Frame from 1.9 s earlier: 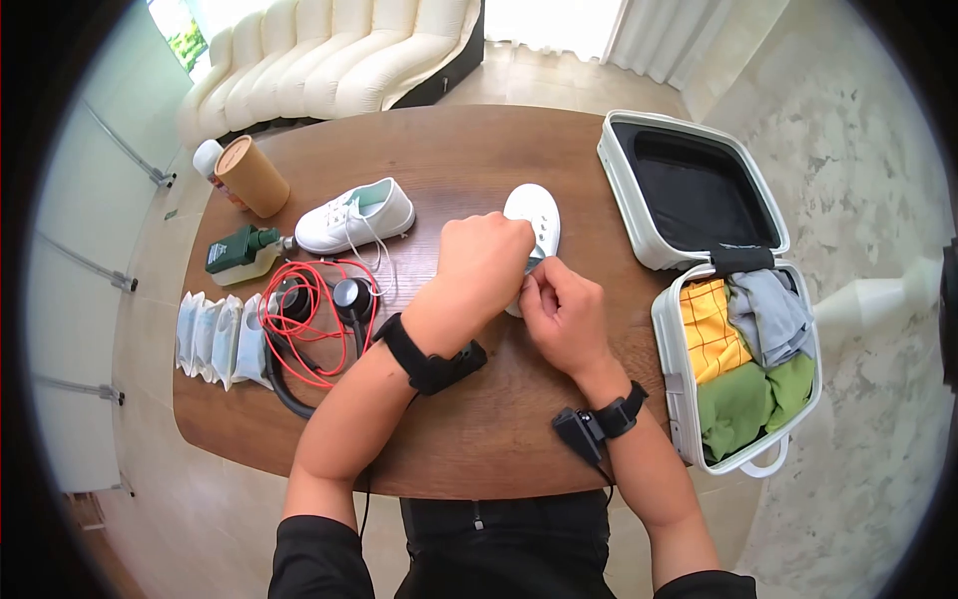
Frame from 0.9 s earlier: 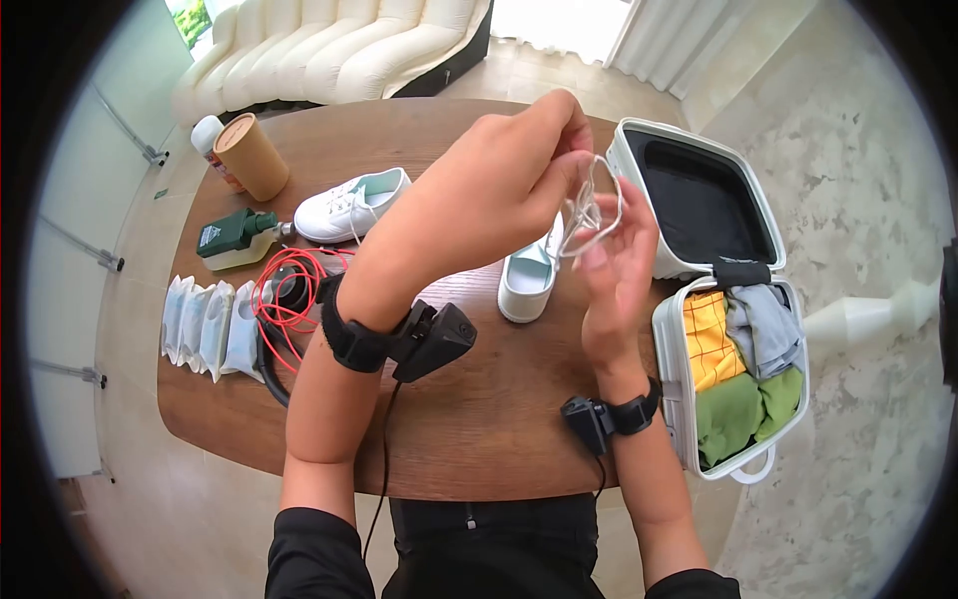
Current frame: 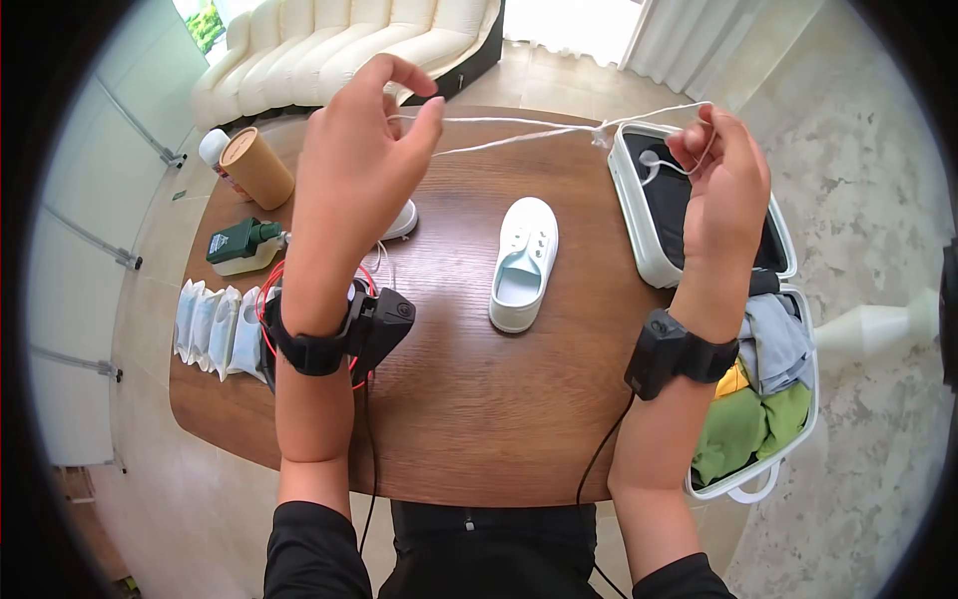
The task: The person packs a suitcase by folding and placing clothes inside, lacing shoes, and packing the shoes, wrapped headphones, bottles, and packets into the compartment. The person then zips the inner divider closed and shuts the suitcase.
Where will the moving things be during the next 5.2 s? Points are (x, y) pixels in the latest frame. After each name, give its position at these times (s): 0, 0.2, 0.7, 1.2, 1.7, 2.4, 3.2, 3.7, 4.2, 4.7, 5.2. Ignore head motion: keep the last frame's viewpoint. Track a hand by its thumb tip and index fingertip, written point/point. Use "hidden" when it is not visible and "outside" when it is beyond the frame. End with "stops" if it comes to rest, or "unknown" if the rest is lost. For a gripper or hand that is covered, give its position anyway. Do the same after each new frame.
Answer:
white shoelace: (584, 132) (549, 138) (545, 171) (565, 253) (595, 239) (484, 241) (518, 173) (560, 199) (561, 201) (551, 185) (550, 184)
left hand: (432, 106)/(418, 107) (391, 113)/(366, 141) (373, 66)/(352, 130) (532, 144)/(516, 162) (504, 111)/(482, 161) (509, 102)/(519, 134) (514, 185)/(484, 187) (526, 263)/(506, 221) (532, 278)/(557, 204) (520, 257)/(508, 222) (513, 251)/(505, 225)
right hand: (712, 106)/(694, 106) (748, 115)/(729, 112) (763, 131)/(752, 125) (505, 145)/(493, 157) (671, 128)/(678, 140) (478, 222)/(485, 215) (534, 183)/(525, 178) (577, 179)/(563, 173) (570, 180)/(558, 174) (533, 198)/(531, 189) (528, 201)/(528, 190)

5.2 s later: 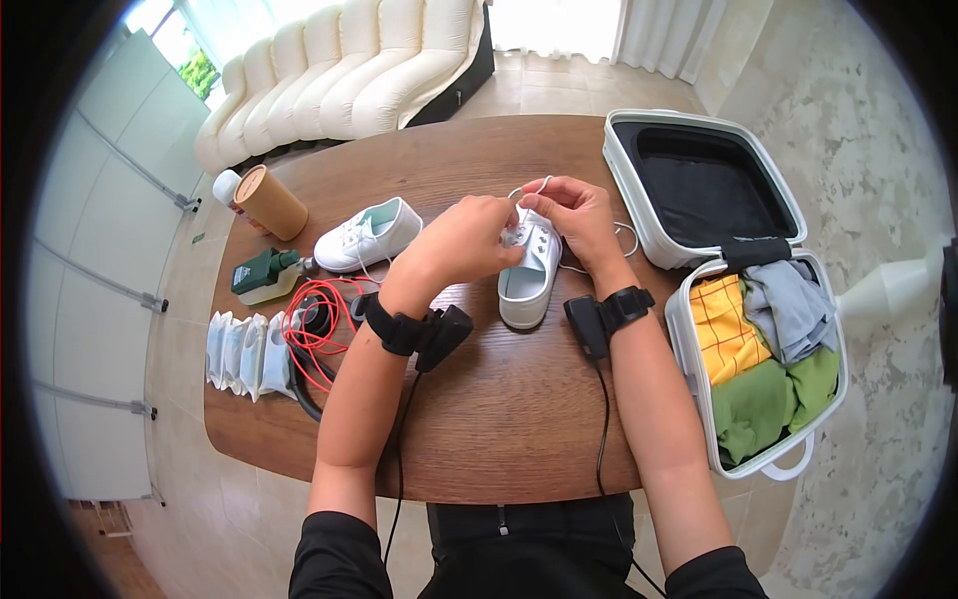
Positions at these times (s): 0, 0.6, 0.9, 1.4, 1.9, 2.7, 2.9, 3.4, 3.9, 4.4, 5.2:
white shoelace: (543, 181) (543, 182) (542, 183) (541, 184) (530, 189) (619, 237) stops
left hand: (516, 250)/(507, 227) (513, 253)/(508, 228) (513, 252)/(509, 228) (512, 252)/(508, 228) (506, 240)/(504, 227) stops
right hand: (525, 200)/(524, 191) (524, 200)/(523, 191) (523, 201)/(523, 194) (522, 203)/(522, 196) (519, 209)/(520, 199) (512, 219)/(518, 216) (514, 218)/(517, 214) (516, 218)/(520, 213) (515, 216)/(521, 214) (516, 216)/(522, 215) (518, 211)/(520, 207)

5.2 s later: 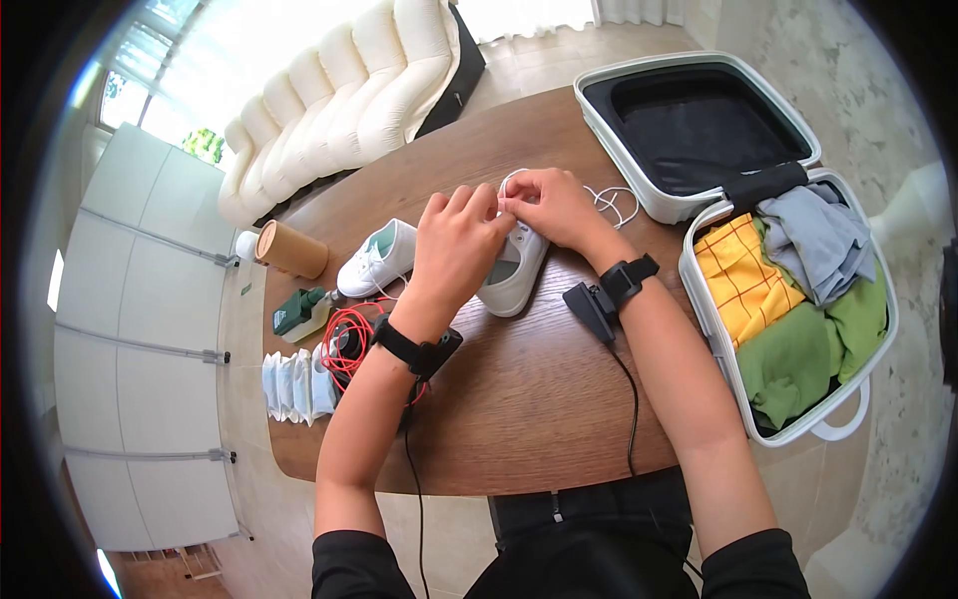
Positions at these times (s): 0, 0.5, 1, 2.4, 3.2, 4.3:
white canvas sneaker: (516, 258) (516, 256) (516, 252) (517, 252) (520, 304) (520, 304)
white shoelace: (609, 202) (609, 202) (613, 202) (588, 208) (555, 262) (522, 212)
left hand: (494, 237)/(504, 225) (499, 233)/(498, 232) (473, 265)/(467, 256) (501, 256)/(483, 238) (485, 320)/(482, 261) (454, 215)/(475, 230)
right hand: (501, 203)/(506, 198) (502, 203)/(507, 197) (515, 171)/(512, 179) (596, 215)/(610, 209) (617, 254)/(620, 257) (601, 232)/(600, 239)

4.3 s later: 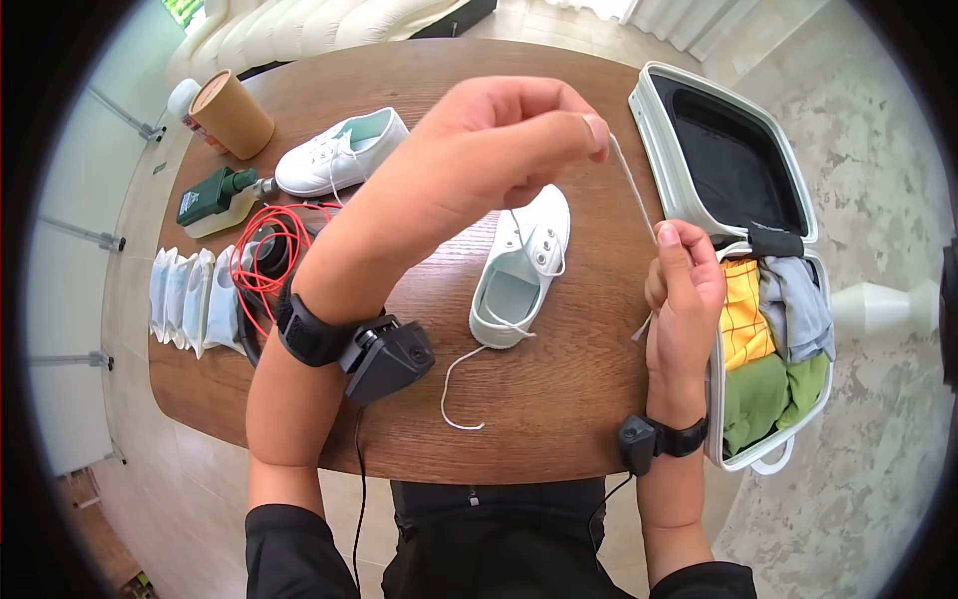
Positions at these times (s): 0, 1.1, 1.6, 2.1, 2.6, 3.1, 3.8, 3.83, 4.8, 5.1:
white shoelace: (626, 171) (549, 150) (582, 153) (581, 153) (519, 214) (606, 224) (596, 234) (596, 234) (594, 219) (595, 218)
left hand: (599, 134)/(596, 166) (543, 180)/(543, 126) (561, 173)/(558, 171) (557, 171)/(550, 170) (577, 173)/(553, 168) (582, 274)/(572, 252) (567, 267)/(550, 244) (567, 266)/(550, 245) (571, 293)/(553, 279) (580, 280)/(561, 261)
right hand: (667, 227)/(656, 232) (639, 235)/(616, 240) (619, 238)/(600, 247) (607, 242)/(591, 252) (615, 239)/(595, 248) (604, 251)/(585, 254) (589, 254)/(578, 258) (590, 254)/(579, 257) (602, 251)/(595, 249) (601, 251)/(597, 251)

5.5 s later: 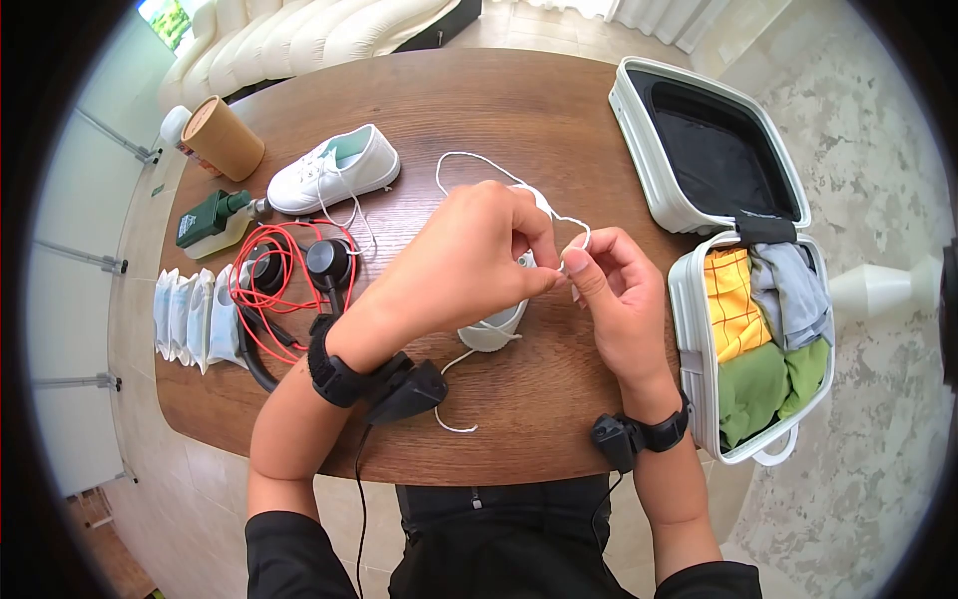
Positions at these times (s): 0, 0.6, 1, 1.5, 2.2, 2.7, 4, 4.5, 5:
white canvas sneaker: (521, 262) (521, 262) (519, 267) (523, 273) (520, 300) (518, 300) (521, 294) (521, 293) (498, 312)
white shoelace: (569, 220) (565, 226) (575, 230) (567, 231) (540, 206) (538, 206) (532, 200) (529, 198) (598, 239)
left hand: (550, 277)/(536, 266) (490, 267)/(523, 211) (507, 278)/(516, 222) (508, 246)/(514, 219) (509, 271)/(517, 255) (513, 269)/(515, 252) (519, 274)/(530, 257) (519, 268)/(517, 252) (587, 247)/(581, 230)
right hand: (569, 255)/(570, 256) (570, 250)/(571, 253) (571, 242)/(568, 246) (562, 250)/(562, 249) (557, 255)/(563, 259) (552, 260)/(562, 261) (550, 260)/(554, 263) (550, 257)/(557, 262) (542, 282)/(542, 271)

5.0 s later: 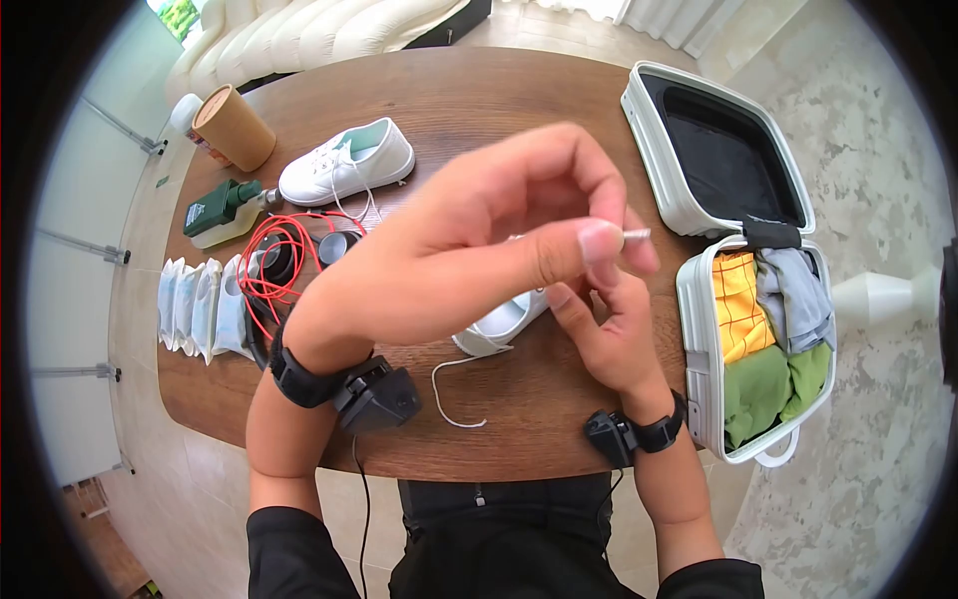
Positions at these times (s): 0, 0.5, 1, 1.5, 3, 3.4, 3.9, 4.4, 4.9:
white canvas sneaker: (513, 307) (530, 279) (530, 279) (530, 279) (530, 279) (530, 279) (530, 279) (537, 281) (525, 288)
white shoelace: (626, 235) (611, 235) (613, 226) (634, 217) (587, 253) (590, 250) (589, 244) (590, 230) (590, 233)
left hand: (616, 242)/(608, 227) (569, 284)/(570, 262) (606, 246)/(613, 237) (617, 254)/(643, 230) (478, 295)/(463, 286) (468, 283)/(464, 280) (464, 287)/(456, 281) (484, 285)/(488, 278) (541, 259)/(560, 259)
right hand: (558, 279)/(557, 268) (658, 278)/(619, 256) (615, 272)/(628, 219) (613, 262)/(608, 260) (601, 255)/(601, 241) (609, 252)/(605, 236) (618, 241)/(611, 229) (613, 237)/(606, 236) (633, 253)/(634, 256)

